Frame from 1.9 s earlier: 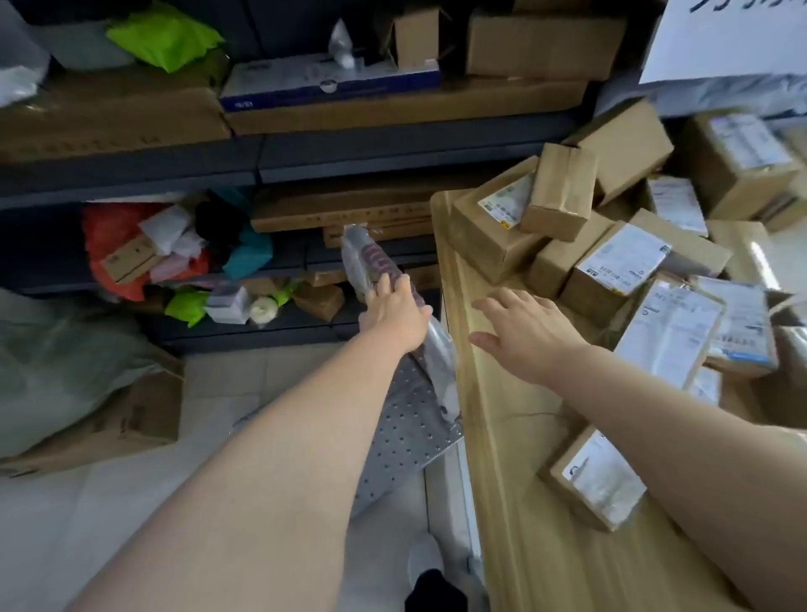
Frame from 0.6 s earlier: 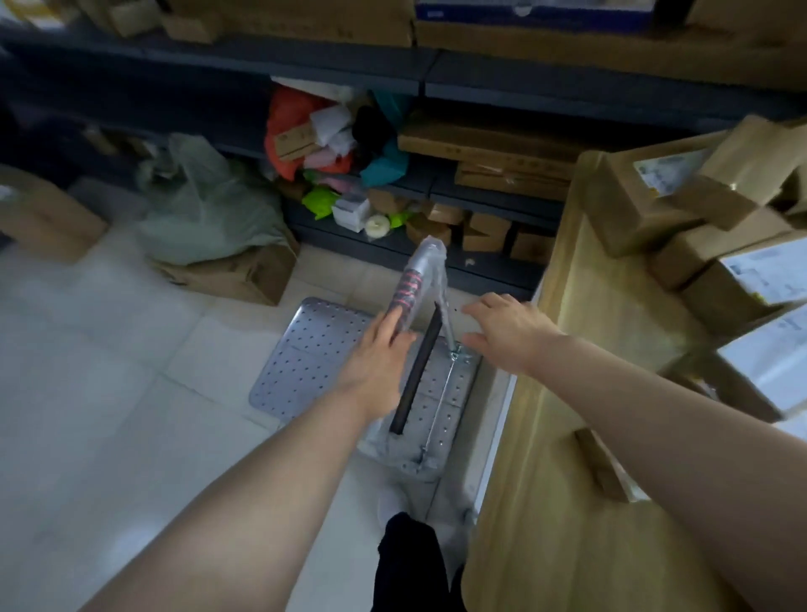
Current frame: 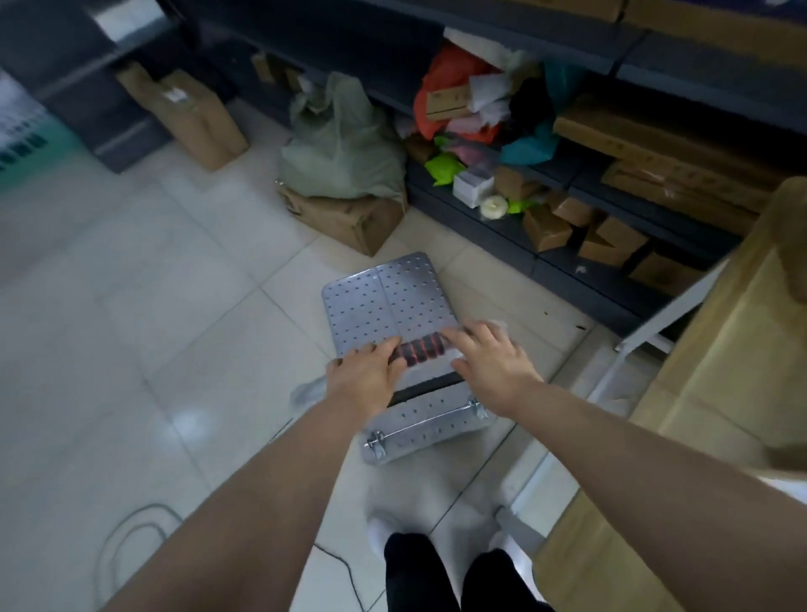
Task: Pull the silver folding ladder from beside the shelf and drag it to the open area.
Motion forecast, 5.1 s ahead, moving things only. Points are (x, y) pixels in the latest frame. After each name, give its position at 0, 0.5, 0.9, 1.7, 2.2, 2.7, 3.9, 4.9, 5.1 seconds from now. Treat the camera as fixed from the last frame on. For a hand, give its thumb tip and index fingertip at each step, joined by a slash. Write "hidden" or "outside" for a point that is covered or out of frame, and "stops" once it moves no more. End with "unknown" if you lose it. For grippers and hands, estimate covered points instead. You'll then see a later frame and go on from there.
silver folding platform cart: (401, 347) (296, 364) (228, 379) (144, 362) (136, 269) (77, 208) (58, 109) outside outside
left hand: (403, 356)/(397, 340) (280, 403)/(255, 404) (264, 402)/(237, 416) (177, 372)/(183, 371) (159, 302)/(162, 307) (124, 238)/(127, 250) (87, 141)/(91, 151) outside outside
right hand: (453, 359)/(442, 326) (341, 391)/(339, 385) (324, 369)/(311, 362) (231, 339)/(230, 333) (206, 272)/(207, 271) (165, 214)/(163, 213) (116, 123)/(116, 126) (20, 105)/(26, 110) (4, 101)/(10, 106)

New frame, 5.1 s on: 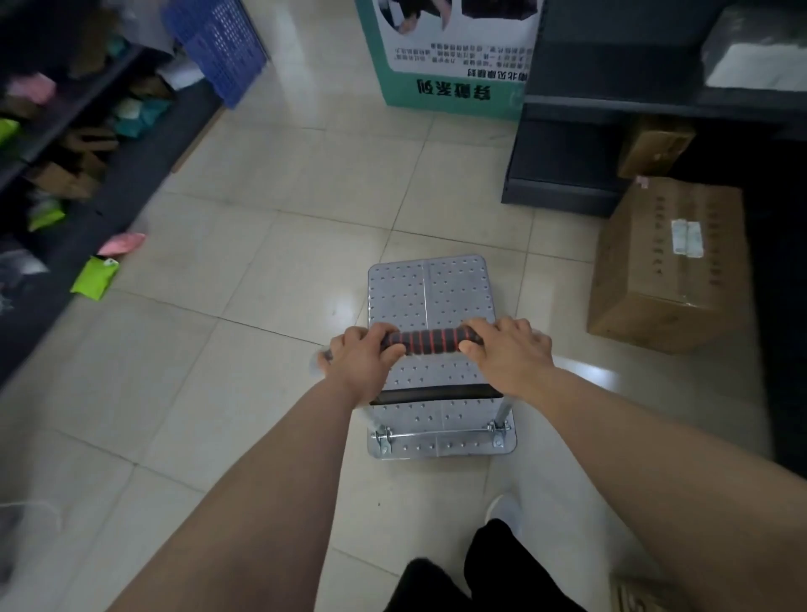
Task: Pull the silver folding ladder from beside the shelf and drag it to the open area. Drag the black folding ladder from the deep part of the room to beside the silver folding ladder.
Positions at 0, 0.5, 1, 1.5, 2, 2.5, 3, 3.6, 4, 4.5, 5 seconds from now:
silver folding platform cart: (436, 353) (393, 206) (377, 105) (411, 31) outside outside outside outside hidden hidden hidden
left hand: (399, 342)/(397, 333) (389, 220)/(388, 221) (375, 128)/(371, 135) (405, 63)/(402, 71) (401, 25)/(397, 38) (379, 17)/(377, 26) (418, 5)/(423, 8) (553, 139)/(576, 140) (629, 342)/(691, 369) outside outside
right hand: (465, 339)/(468, 327) (444, 219)/(447, 217) (421, 131)/(426, 134) (448, 63)/(447, 64) (440, 27)/(444, 25) (422, 17)/outside (442, 21)/(455, 16) (566, 176)/(602, 189) (601, 393)/(637, 443) outside outside

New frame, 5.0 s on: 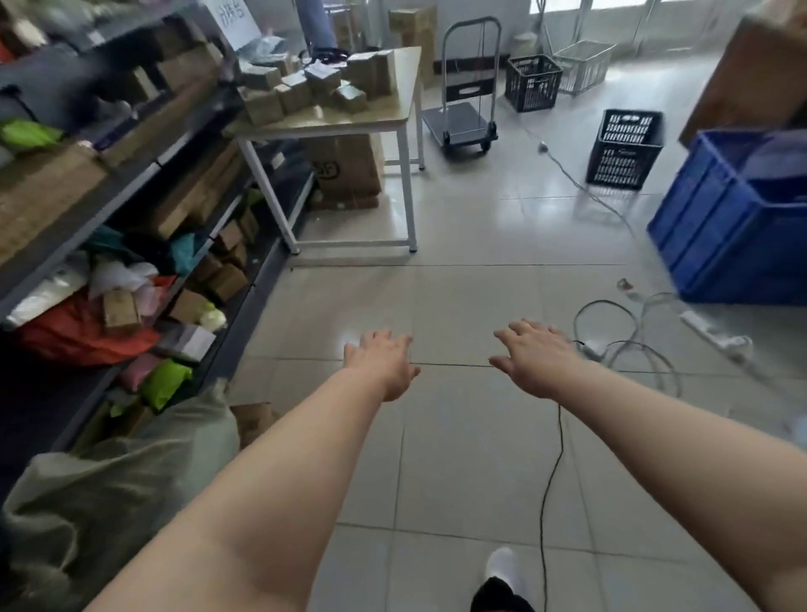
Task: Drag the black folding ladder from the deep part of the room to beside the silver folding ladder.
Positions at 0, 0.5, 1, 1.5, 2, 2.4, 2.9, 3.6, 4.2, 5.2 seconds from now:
black folding platform cart: (463, 107) (463, 107) (463, 107) (463, 107) (463, 107) (463, 107) (463, 107) (463, 107) (468, 109) (490, 120)
left hand: (418, 361)/(406, 334) (441, 224)/(437, 208) (459, 144)/(458, 136) (496, 88)/(492, 83) (497, 59)/(493, 55) (492, 43)/(489, 41) (497, 13)/(491, 11) (472, 16)/(464, 18) (478, 25)/(471, 30) (514, 30)/(506, 38)
right hand: (490, 353)/(499, 330) (484, 222)/(493, 215) (500, 135)/(511, 135) (528, 83)/(533, 85) (528, 52)/(534, 53) (520, 36)/(525, 38) (521, 10)/(522, 13) (497, 11)/(497, 8) (502, 19)/(500, 24) (533, 23)/(528, 28)

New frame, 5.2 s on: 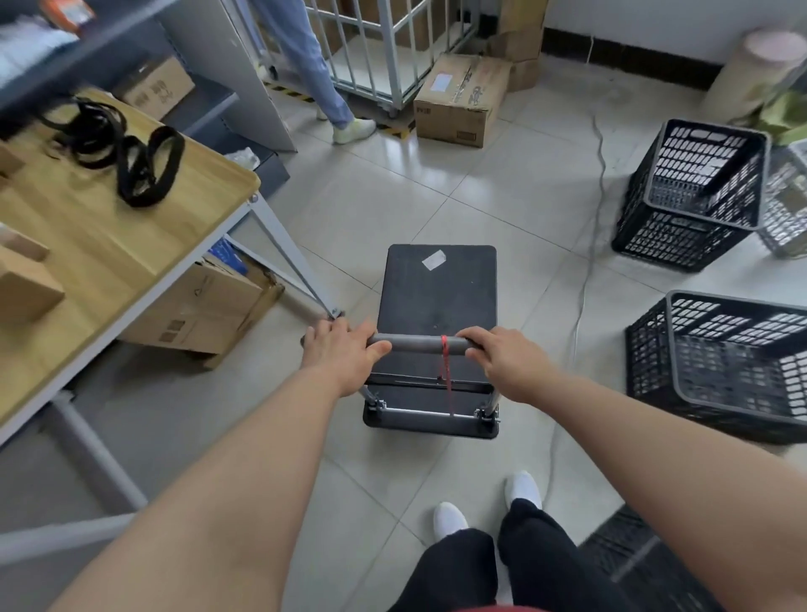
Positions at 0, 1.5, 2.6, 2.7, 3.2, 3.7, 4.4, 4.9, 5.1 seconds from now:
black folding platform cart: (434, 341) (365, 459) (330, 442) (330, 435) (322, 415) (336, 426) (346, 464) (292, 509) (273, 530)
left hand: (384, 340)/(366, 338) outside (298, 550)/(285, 568) (311, 521)/(298, 546) (323, 443)/(320, 480) (365, 381)/(373, 401) (378, 427)/(380, 438) (277, 502)/(285, 512) (239, 535)/(247, 543)
right hand: (468, 346)/(457, 337) (381, 607)/(362, 589) (356, 454)/(337, 463) (360, 427)/(341, 438) (349, 354)/(335, 369) (344, 303)/(331, 325) (329, 346)/(326, 366) (234, 413)/(233, 432) (194, 443)/(193, 461)

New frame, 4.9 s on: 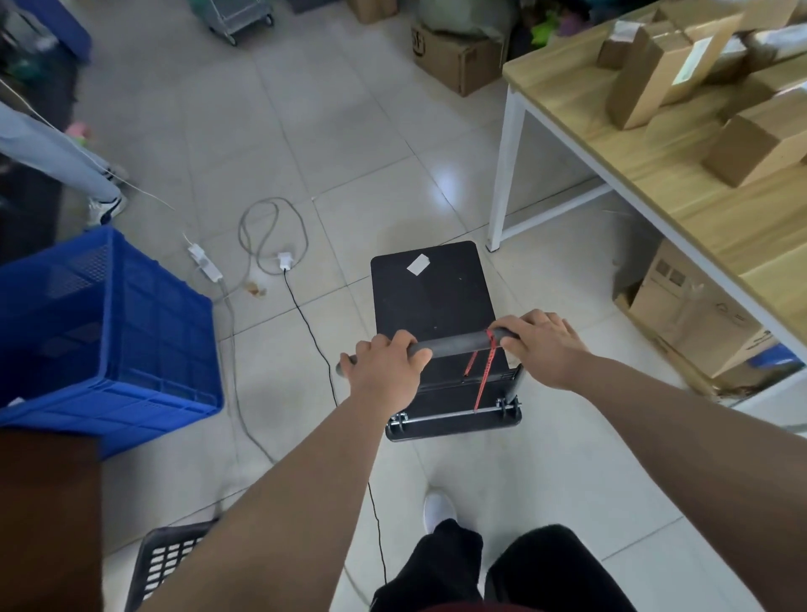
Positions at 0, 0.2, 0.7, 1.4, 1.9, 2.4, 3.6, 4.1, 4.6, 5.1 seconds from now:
black folding platform cart: (441, 341) (435, 322) (424, 278) (387, 201) (373, 154) (359, 124) (325, 62) (305, 46) (278, 33) (252, 24)
left hand: (414, 347)/(408, 349) (408, 313)/(404, 316) (399, 238)/(394, 245) (347, 121)/(345, 131) (334, 58)/(332, 71) (324, 18)/(322, 32) outside outside outside outside
right hand: (506, 332)/(492, 325) (495, 294)/(483, 289) (472, 215)/(463, 216) (404, 105)/(400, 112) (380, 42)/(378, 51) (365, 6)/(362, 13) outside outside outside outside

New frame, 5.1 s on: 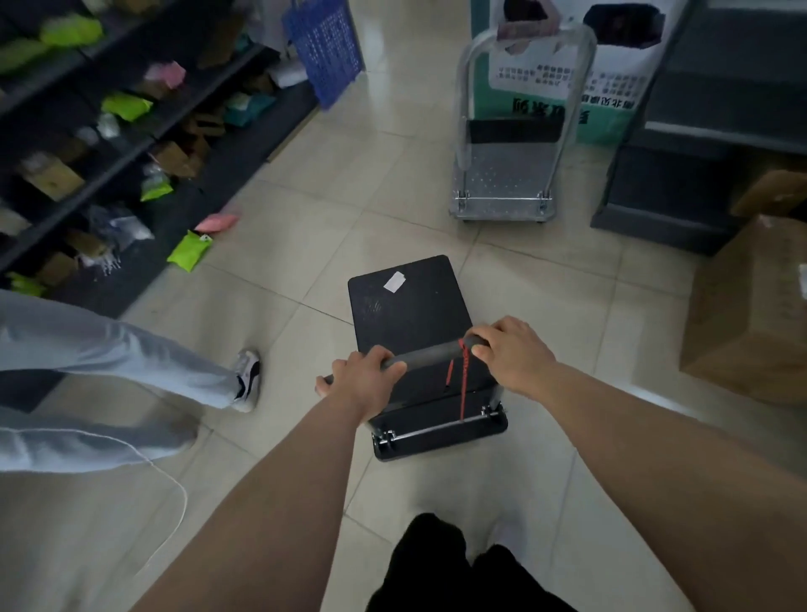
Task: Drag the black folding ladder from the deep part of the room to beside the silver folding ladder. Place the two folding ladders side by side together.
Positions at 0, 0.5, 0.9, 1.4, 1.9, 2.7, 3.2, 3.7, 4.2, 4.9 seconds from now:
silver folding platform cart: (513, 139) (513, 139) (513, 139) (513, 139) (513, 139) (513, 139) (504, 158) (504, 162) (507, 182) (534, 200)
black folding platform cart: (421, 355) (404, 288) (392, 244) (384, 196) (384, 168) (381, 154) (395, 150) stops
left hand: (394, 362)/(392, 363) (376, 234)/(372, 243) (354, 162)/(350, 174) (350, 100)/(349, 111) (344, 64)/(342, 77) (396, 32)/(396, 31) (500, 25)/(499, 21) (518, 36)/(511, 41) (522, 56)/(514, 61) (554, 51)/(546, 58)
right hand: (476, 343)/(469, 333) (439, 218)/(435, 217) (407, 150)/(405, 152) (396, 90)/(396, 95) (387, 64)/(389, 69) (426, 34)/(433, 26) (540, 21)/(550, 10) (559, 32)/(564, 35) (562, 54)/(566, 57) (595, 52)/(600, 60)

